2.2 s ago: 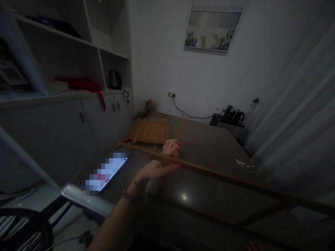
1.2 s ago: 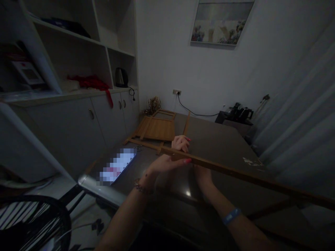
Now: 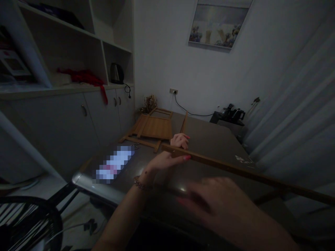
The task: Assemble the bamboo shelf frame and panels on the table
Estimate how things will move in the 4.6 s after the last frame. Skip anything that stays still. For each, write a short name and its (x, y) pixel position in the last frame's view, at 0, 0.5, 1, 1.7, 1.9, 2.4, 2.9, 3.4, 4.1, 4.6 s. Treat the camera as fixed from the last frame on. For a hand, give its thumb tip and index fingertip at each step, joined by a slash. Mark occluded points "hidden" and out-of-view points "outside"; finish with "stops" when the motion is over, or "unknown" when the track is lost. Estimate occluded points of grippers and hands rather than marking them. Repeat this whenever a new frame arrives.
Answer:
long bamboo ladder-like side frame: (259, 190) (258, 196) (251, 195) (244, 190) (244, 190) (245, 189) (243, 189) (237, 185) (229, 185) (228, 185)
slatted bamboo shelf panel: (180, 143) (178, 144) (176, 147) (176, 146) (176, 145) (175, 145) (175, 145) (173, 143) (171, 145) (171, 146)
left hand: (191, 156)/(184, 154) (189, 155)/(184, 150) (187, 156)/(186, 151) (185, 153)/(189, 143) (185, 152)/(186, 143) (184, 152)/(182, 145) (185, 152)/(181, 148) (185, 154)/(187, 142) (189, 155)/(187, 142) (186, 155)/(185, 145)
right hand: (182, 191)/(191, 197) (180, 129)/(184, 124) (177, 136)/(180, 137) (175, 132)/(178, 139) (174, 132)/(178, 139) (175, 130)/(177, 136) (176, 130)/(176, 139) (175, 133)/(176, 144) (173, 134)/(177, 136) (175, 134)/(178, 134)

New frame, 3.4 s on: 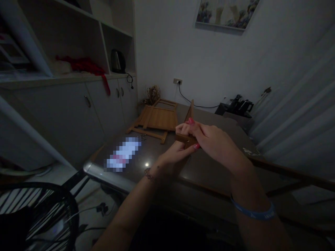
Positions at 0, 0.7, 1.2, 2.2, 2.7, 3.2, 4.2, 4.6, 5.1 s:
long bamboo ladder-like side frame: (259, 178) (249, 177) (250, 178) (249, 175) (247, 173) (251, 175) (260, 179) stops
left hand: (199, 145)/(199, 133) (203, 146)/(200, 133) (201, 146)/(198, 136) (201, 145)/(198, 136) (201, 144)/(194, 140) (201, 143)/(193, 139) (199, 143)/(192, 139) (199, 143)/(193, 139) (198, 145)/(196, 140)
right hand: (189, 122)/(188, 135) (187, 124)/(188, 127) (189, 124)/(189, 125) (189, 124)/(192, 128) (199, 169)/(197, 173) (190, 154)/(192, 155) (185, 118)/(187, 111) (184, 123)/(186, 120) (185, 123)/(189, 134)

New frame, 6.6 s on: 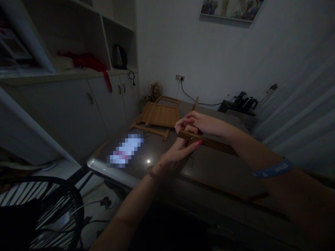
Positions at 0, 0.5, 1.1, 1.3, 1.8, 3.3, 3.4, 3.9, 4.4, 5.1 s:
long bamboo ladder-like side frame: (261, 174) (260, 171) (259, 171) (261, 171) (268, 173) (234, 158) (235, 159) (235, 161) (237, 162) (239, 161)
slatted bamboo shelf panel: (189, 131) (190, 132) (188, 131) (189, 131) (191, 132) (188, 139) stops
left hand: (202, 141)/(195, 138) (201, 142)/(196, 138) (201, 141)/(194, 140) (200, 141)/(194, 138) (199, 143)/(196, 134) (144, 131)/(142, 130) (144, 131)/(142, 130) (146, 134)/(144, 131) unknown
right hand: (187, 121)/(184, 122) (193, 122)/(189, 126) (190, 121)/(186, 124) (191, 122)/(187, 126) (192, 121)/(189, 128) stops

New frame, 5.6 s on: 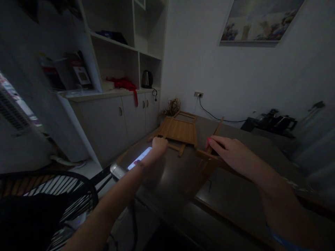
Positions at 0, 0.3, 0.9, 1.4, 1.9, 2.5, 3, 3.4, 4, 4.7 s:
long bamboo ladder-like side frame: (270, 197) (287, 206) (301, 214) (303, 214) (297, 216) (328, 231) outside outside (323, 202) (318, 199)
slatted bamboo shelf panel: (206, 159) (210, 159) (209, 158) (209, 158) (205, 153) (206, 151) (211, 149) stops
left hand: (168, 146)/(164, 146) (183, 175)/(181, 176) (201, 135)/(204, 137) (203, 131)/(221, 143) (214, 133)/(217, 144) (213, 133)/(213, 145) (220, 134)/(216, 145) (220, 133)/(216, 144) (214, 132)/(213, 142) (218, 132)/(215, 143)
right hand: (209, 140)/(207, 150) (208, 140)/(209, 151) (208, 140)/(207, 149) (210, 140)/(205, 145) (213, 141)/(218, 148) (209, 162)/(227, 171) (214, 161)/(230, 167) (214, 160)/(229, 165) (215, 158)/(230, 164) (226, 153)/(228, 163)

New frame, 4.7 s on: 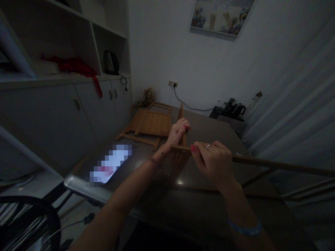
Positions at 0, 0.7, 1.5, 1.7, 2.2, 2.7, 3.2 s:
long bamboo ladder-like side frame: (255, 176) (253, 176) (253, 176) (252, 175) (250, 174) (246, 174) (245, 173)
left hand: (186, 125)/(185, 136) (186, 124)/(186, 136) (187, 126)/(187, 137) (182, 128)/(189, 141) (173, 154)/(186, 145) (177, 153)/(183, 145) (185, 153)/(184, 147)
right hand: (192, 147)/(195, 154) (192, 147)/(196, 156) (192, 146)/(186, 138) (192, 147)/(185, 139) (191, 147)/(185, 140) (193, 149)/(188, 141) (193, 149)/(192, 141)

